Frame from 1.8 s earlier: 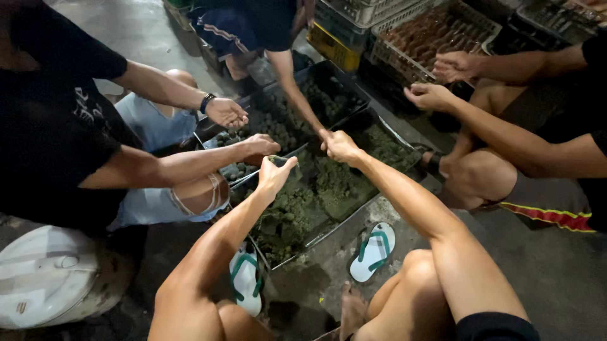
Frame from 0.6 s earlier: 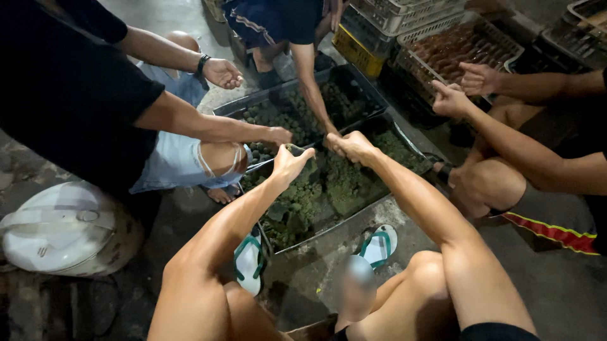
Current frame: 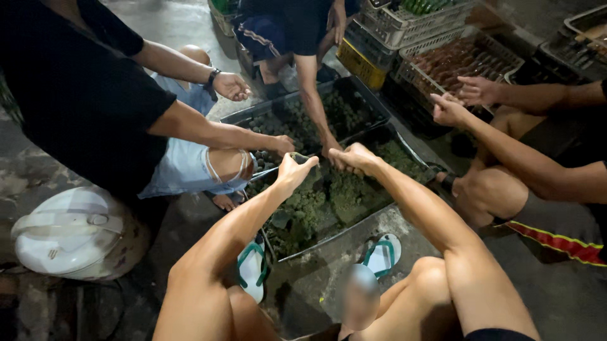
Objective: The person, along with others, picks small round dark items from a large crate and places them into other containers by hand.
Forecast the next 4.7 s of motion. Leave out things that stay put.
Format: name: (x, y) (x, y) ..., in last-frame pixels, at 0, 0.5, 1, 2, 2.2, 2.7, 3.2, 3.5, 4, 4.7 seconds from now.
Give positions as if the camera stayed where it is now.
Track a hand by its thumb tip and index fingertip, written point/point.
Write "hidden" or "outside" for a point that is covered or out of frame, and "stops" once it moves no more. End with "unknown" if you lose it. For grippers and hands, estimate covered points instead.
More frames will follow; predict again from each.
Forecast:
lump of dark green paste: (301, 158) (300, 162) (303, 174) (314, 154) (313, 150) (309, 153) (306, 152) (306, 155) (306, 158) (304, 161)
small green paste ball: hidden hidden hidden hidden hidden hidden hidden (339, 142) (334, 143) (326, 136)
left hand: (317, 159)/(299, 158) (316, 164)/(299, 163) (318, 181)/(307, 184) (315, 152)/(303, 148) (311, 144)/(304, 145) (317, 155)/(303, 149) (315, 155)/(299, 150) (317, 158)/(300, 150) (318, 161)/(301, 153) (316, 164)/(298, 156)
right hand: (333, 153)/(346, 167) (334, 177)/(340, 181) (321, 142)/(322, 125) (321, 140)/(315, 144) (325, 138)/(314, 140) (322, 150)/(316, 147) (323, 141)/(320, 140) (337, 126)/(329, 136) (331, 131)/(327, 135) (329, 130)/(323, 130)

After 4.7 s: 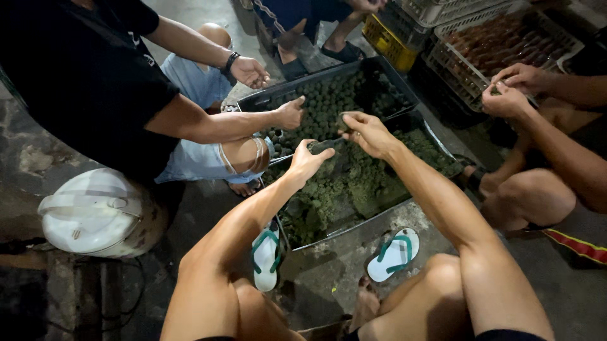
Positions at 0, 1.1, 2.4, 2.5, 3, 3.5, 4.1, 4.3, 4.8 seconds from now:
small green paste ball: (345, 123) (359, 124) (361, 133) (364, 135) (358, 126) (358, 132) stops
right hand: (348, 117)/(343, 116) (350, 126)/(350, 116) (364, 106)/(350, 124) (364, 105)/(352, 125) (360, 105)/(350, 119) (358, 113)/(349, 125) (354, 117)/(347, 129) (359, 114)/(348, 124) (361, 109)/(343, 126)

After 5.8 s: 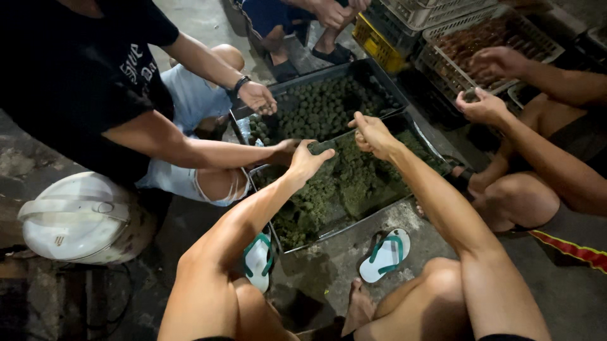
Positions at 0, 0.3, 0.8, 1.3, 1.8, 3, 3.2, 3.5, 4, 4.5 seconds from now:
left hand: (333, 152)/(315, 141) (333, 153)/(315, 142) (335, 154)/(316, 142) (332, 154)/(313, 143) (326, 162)/(304, 151) (329, 150)/(321, 132) (329, 151)/(320, 134) (328, 152)/(323, 136) (331, 151)/(327, 138) (332, 150)/(328, 139)
right hand: (356, 112)/(348, 125) (355, 118)/(346, 134) (346, 123)/(345, 145) (346, 128)/(342, 145) (332, 161)/(336, 167) (330, 144)/(326, 134) (330, 144)/(325, 137) (330, 143)/(324, 141) stops

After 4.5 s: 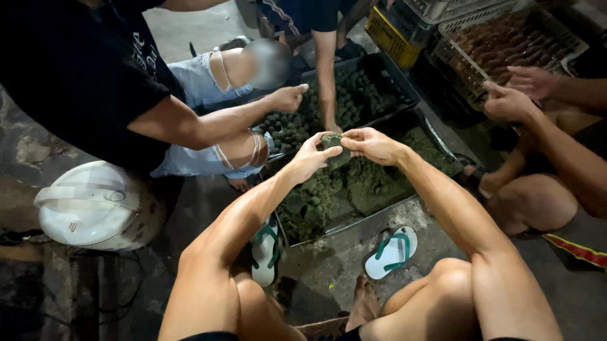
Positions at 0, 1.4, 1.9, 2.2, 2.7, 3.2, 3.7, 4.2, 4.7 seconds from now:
lump of dark green paste: (332, 143) (322, 149) (321, 149) (321, 149) (323, 149) (323, 149) (323, 151) (325, 153) (327, 155)
left hand: (340, 148)/(337, 136) (335, 155)/(323, 141) (333, 155)/(321, 141) (334, 155)/(321, 143) (335, 157)/(323, 143) (336, 157)/(323, 144) (336, 160)/(324, 145) (338, 161)/(326, 146) (339, 163)/(328, 148)
right hand: (343, 140)/(336, 141) (364, 122)/(357, 128) (353, 135)/(351, 134) (352, 145)/(349, 146) (353, 148)/(362, 156) (359, 141)/(362, 146) (365, 117)/(364, 137) (345, 141)/(343, 155) (362, 124)/(367, 149)

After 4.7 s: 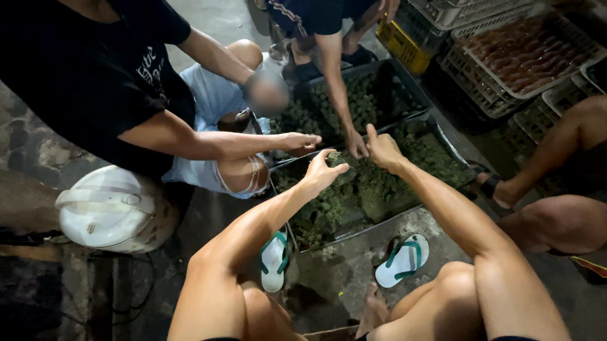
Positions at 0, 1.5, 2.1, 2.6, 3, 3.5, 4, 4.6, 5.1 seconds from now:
right hand: (370, 127)/(375, 153) (367, 120)/(375, 143) (379, 116)/(385, 139) (367, 117)/(367, 143) (355, 149)/(353, 158) (363, 131)/(354, 152) (359, 139)/(354, 147) (359, 143)/(358, 144) (366, 131)/(366, 142)

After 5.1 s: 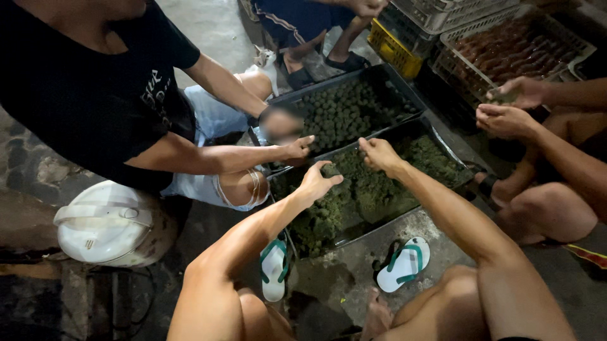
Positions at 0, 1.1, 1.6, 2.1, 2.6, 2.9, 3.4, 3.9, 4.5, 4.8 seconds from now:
lump of dark green paste: (330, 170) (331, 170) (331, 169) (325, 172) (329, 165) (329, 163) (332, 159) (335, 164) (337, 165) (331, 168)
left hand: (342, 179)/(331, 164) (343, 178)/(332, 163) (343, 178)/(331, 162) (336, 182)/(323, 168) (341, 174)/(331, 158) (340, 169)/(330, 160) (344, 158)/(337, 154) (347, 169)/(337, 162) (348, 169)/(340, 162) (343, 172)/(336, 166)
right hand: (361, 139)/(361, 150) (362, 142)/(359, 158) (354, 151)/(352, 160) (361, 173)/(363, 175) (337, 165)/(336, 161) (348, 159)/(345, 159) (352, 151)/(346, 151) (350, 162)/(344, 158) (358, 156)/(359, 155) (366, 150)/(365, 150)

